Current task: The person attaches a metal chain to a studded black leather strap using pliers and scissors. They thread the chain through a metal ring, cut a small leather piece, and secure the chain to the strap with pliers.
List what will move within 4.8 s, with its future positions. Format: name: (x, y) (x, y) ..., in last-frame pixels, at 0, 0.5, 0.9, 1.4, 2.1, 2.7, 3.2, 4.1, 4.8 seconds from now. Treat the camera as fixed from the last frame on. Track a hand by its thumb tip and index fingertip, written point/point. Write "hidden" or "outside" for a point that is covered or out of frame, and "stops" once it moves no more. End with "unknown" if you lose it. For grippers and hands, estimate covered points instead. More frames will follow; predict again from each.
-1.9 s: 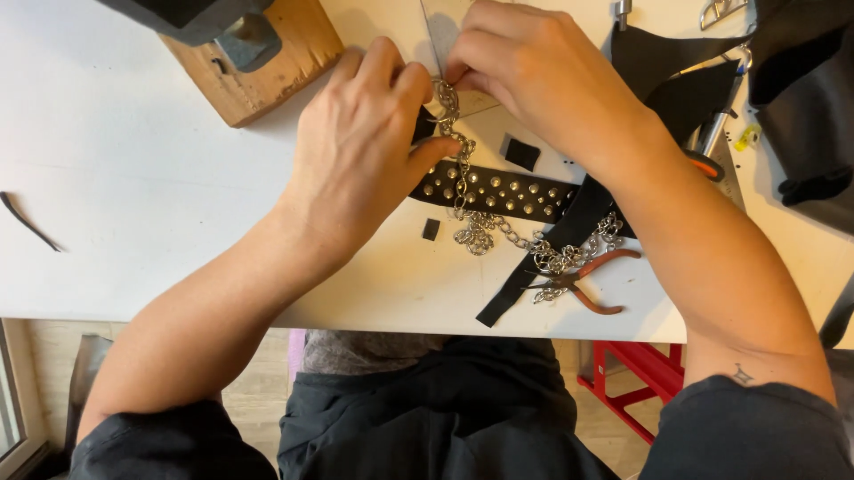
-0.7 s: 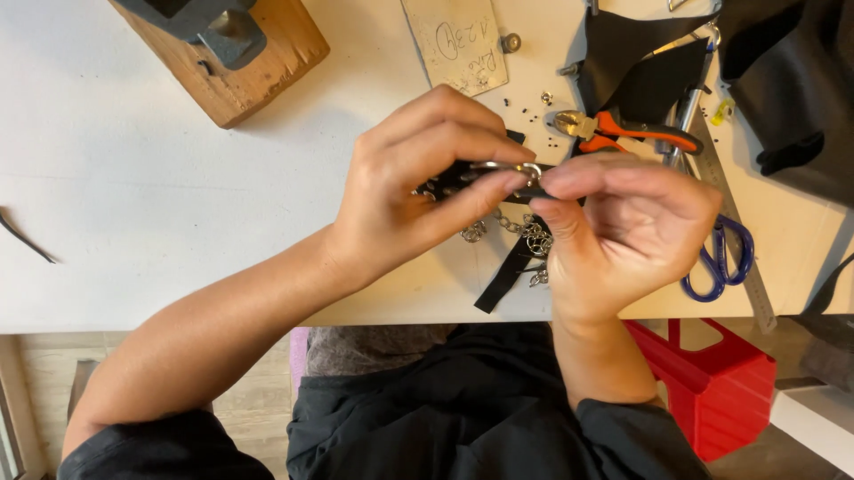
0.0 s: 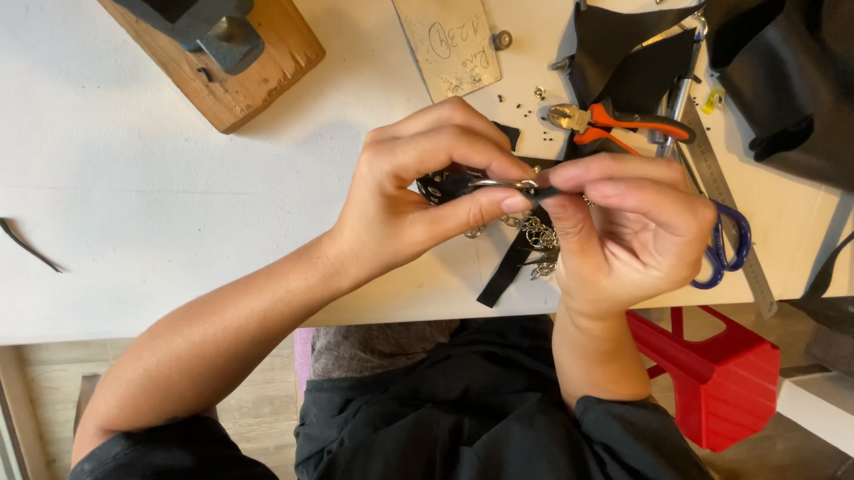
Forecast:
studded black leather strap with metal ring: (454, 184) (469, 193) (470, 188) (454, 186) (466, 189) (465, 186) (499, 183) (457, 195) (454, 198)
silver metal chain: (527, 227) (541, 230) (547, 231) (538, 226) (544, 240) (537, 240) (542, 241) (517, 225) (513, 224)
small black leather piece: (544, 193) (560, 191) hidden hidden hidden hidden hidden (540, 198) (523, 196)
left hand: (526, 207)/(524, 177) (529, 215)/(530, 188) (532, 216)/(529, 193) (522, 196)/(532, 197) (522, 221)/(512, 184) (527, 228)/(506, 172) (521, 193)/(547, 192) (517, 197)/(527, 175) (516, 193)/(514, 185)
right hand: (555, 190)/(584, 184) (579, 188)/(577, 182) (541, 181)/(542, 187) (557, 192)/(558, 174) (581, 193)/(576, 168) (549, 183)/(549, 166) (557, 190)/(567, 195) (532, 202)/(565, 198) (528, 207)/(540, 190)

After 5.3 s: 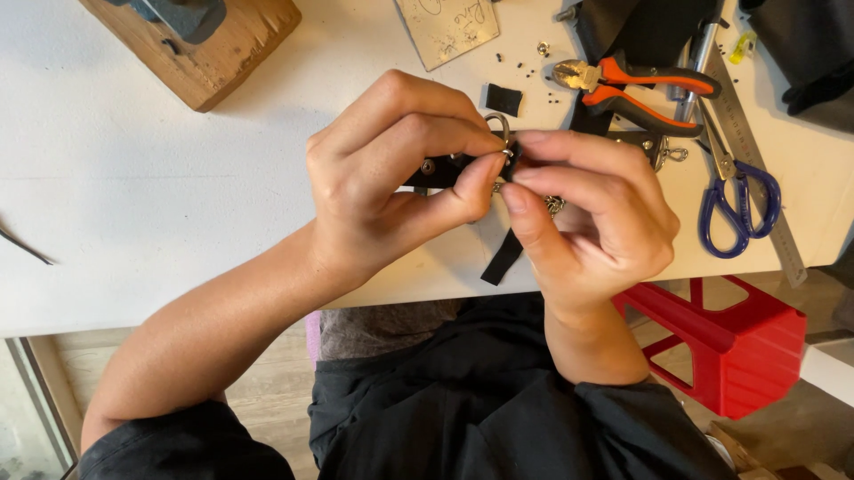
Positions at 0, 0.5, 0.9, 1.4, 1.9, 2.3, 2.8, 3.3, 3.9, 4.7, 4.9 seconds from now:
studded black leather strap with metal ring: (440, 171) (441, 176) (449, 181) (520, 142) (484, 175) (487, 160) (538, 144) (537, 127) (539, 116) (497, 122) (496, 123)
silver metal chain: (514, 191) (506, 190) (517, 178) (560, 203) (470, 200) (503, 198) (551, 195) (553, 182) (539, 170) (531, 171) (530, 170)
orange and black pliers: (611, 85) (611, 85) (611, 85) (611, 85) (611, 85) (611, 85) (611, 85) (645, 137) (612, 160) (602, 152) (603, 150)
small black leather piece: (511, 160) (515, 161) (519, 176) (538, 187) (539, 196) (529, 187) (518, 134) (510, 127) (521, 137) stops
left hand: (500, 145)/(490, 145) (501, 152)/(495, 153) (509, 167)/(499, 167) (524, 206)/(532, 174) (527, 194)/(537, 177) (514, 180)/(527, 174) (507, 135)/(508, 125) (505, 125)/(501, 119) (512, 128)/(508, 126) stops
right hand: (514, 184)/(524, 172) (521, 169)/(530, 153) (528, 187)/(537, 171) (549, 192)/(559, 179) (541, 207)/(560, 192) (542, 200)/(566, 181) (630, 149)/(664, 98) (647, 195)/(651, 168) (602, 197)/(645, 194) (624, 196)/(655, 183) (645, 183)/(671, 185)

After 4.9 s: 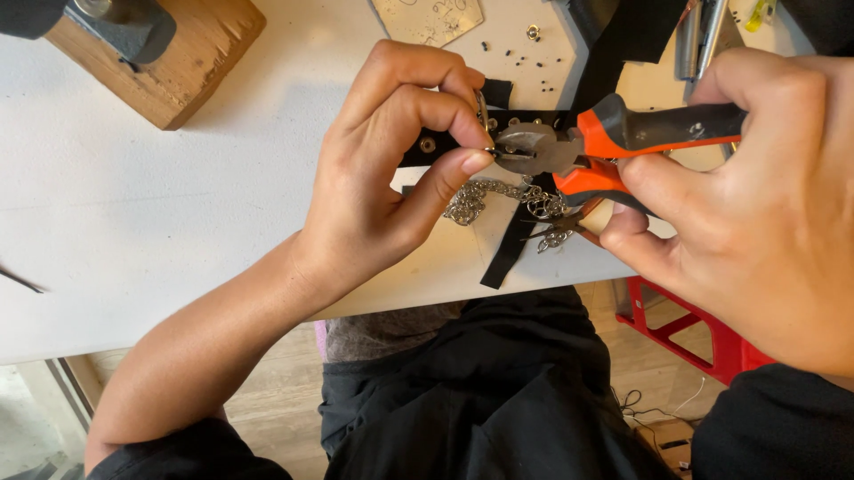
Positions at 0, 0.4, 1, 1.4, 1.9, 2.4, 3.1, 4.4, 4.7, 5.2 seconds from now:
studded black leather strap with metal ring: (460, 140) (458, 145) (444, 156) (445, 179) (450, 188) (467, 123) (510, 154) (478, 156) (468, 161) (476, 161)
silver metal chain: (500, 189) (504, 190) (530, 206) (532, 210) (533, 212) (507, 195) (522, 223) (485, 215) (482, 221) (559, 257)
orange and black pliers: (587, 155) (589, 163) (603, 180) (602, 192) (603, 191) (680, 108) (686, 140) (617, 209) (612, 217) (596, 232)
small black leather piece: hidden hidden hidden hidden hidden (408, 196) (408, 196) (439, 197) (474, 249) (532, 278)
small black leather piece: (492, 152) (488, 151) (517, 173) (542, 178) (536, 188) hidden hidden (559, 206) (556, 213) (539, 235)
left hand: (480, 142)/(479, 140) (478, 148)/(470, 139) (506, 188)/(493, 128) (512, 228)/(519, 137) (517, 236)/(508, 150) (601, 353)/(544, 339) (412, 216)/(405, 211) (427, 197)/(433, 188) (462, 254)/(464, 251) (515, 268)/(526, 271)
right hand: (640, 183)/(668, 185) (618, 211)/(682, 178) (572, 216)/(669, 119) (588, 215)/(640, 143) (567, 209)/(659, 134) (643, 144)/(715, 70) (660, 157)/(699, 108) (583, 211)/(634, 148) (581, 224)/(631, 153) (576, 236)/(609, 167)

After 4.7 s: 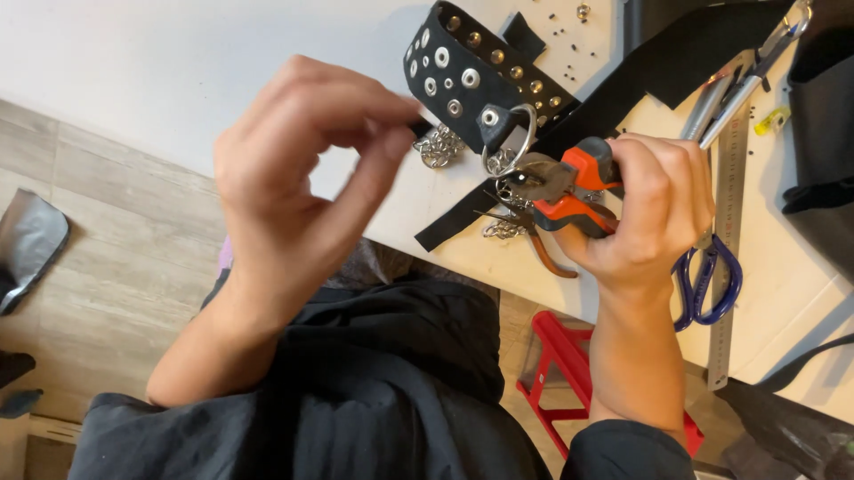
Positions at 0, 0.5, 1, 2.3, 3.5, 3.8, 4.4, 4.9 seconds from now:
studded black leather strap with metal ring: (460, 73) (468, 75) (468, 76) (454, 82) (516, 56) (507, 62) (460, 55) (445, 88)
silver metal chain: (443, 149) (500, 224) (498, 226) (471, 160) (494, 177) (499, 183) (485, 177) (492, 180)
orange and black pliers: (571, 189) (550, 196) (546, 196) (571, 152) (672, 123) (651, 144) (635, 137) (592, 163)
brown-handled needle-nose pliers: (530, 225) (530, 225) (530, 225) (530, 225) (376, 144) (291, 99) (245, 53) (240, 102)
small black leather piece: (420, 128) (465, 180) (470, 181) (356, 121) stops
small black leather piece: (519, 177) (492, 190) (487, 190) hidden hidden hidden hidden hidden
left hand: (404, 124)/(407, 114) (452, 155)/(463, 158) (464, 156)/(454, 161) (515, 294)/(519, 287) (312, 48)/(364, 31) outside outside (190, 9)/outside
right hand: (537, 196)/(616, 147) (527, 204)/(590, 151) (524, 202)/(583, 152) (555, 199)/(613, 131) (631, 155)/(654, 119) (617, 201)/(705, 117) (602, 161)/(744, 102) (581, 218)/(615, 146)

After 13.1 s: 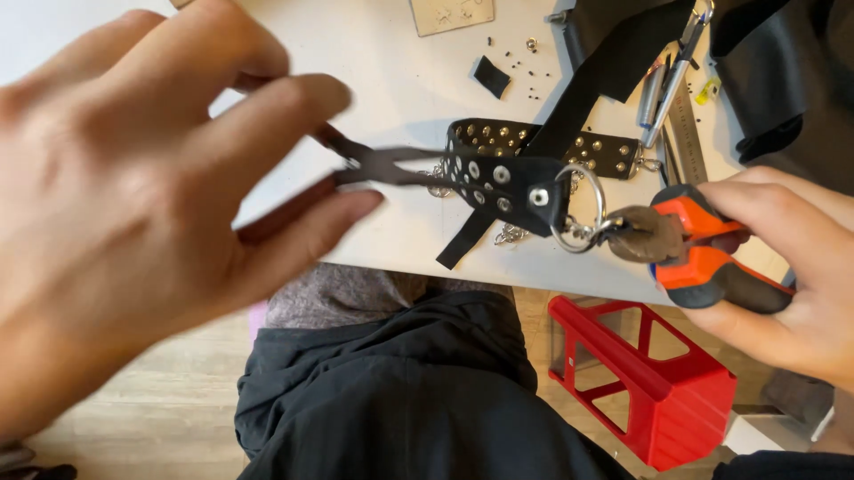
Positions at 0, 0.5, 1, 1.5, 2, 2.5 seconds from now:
studded black leather strap with metal ring: (500, 171) (513, 173) (449, 152) (419, 131) (422, 113) (397, 123)
silver metal chain: (504, 233) (439, 177) (521, 169) (504, 148) (487, 92) (475, 74)
orange and black pliers: (694, 244) (675, 241) (582, 213) (646, 136) (565, 102) (546, 84)
brown-handled needle-nose pliers: (347, 163) (331, 124) (289, 72) stops
left hand: (379, 164)/(317, 101) (363, 164)/(324, 75) (459, 221)/(475, 172) (479, 97)/(481, 99) (478, 61)/(494, 64) (451, 75)/(476, 74)
right hand: (673, 285)/(680, 197) (645, 277)/(645, 198) (583, 224)/(598, 156) (666, 161)/(683, 43) (575, 136)/(576, 53) (559, 122)/(560, 41)

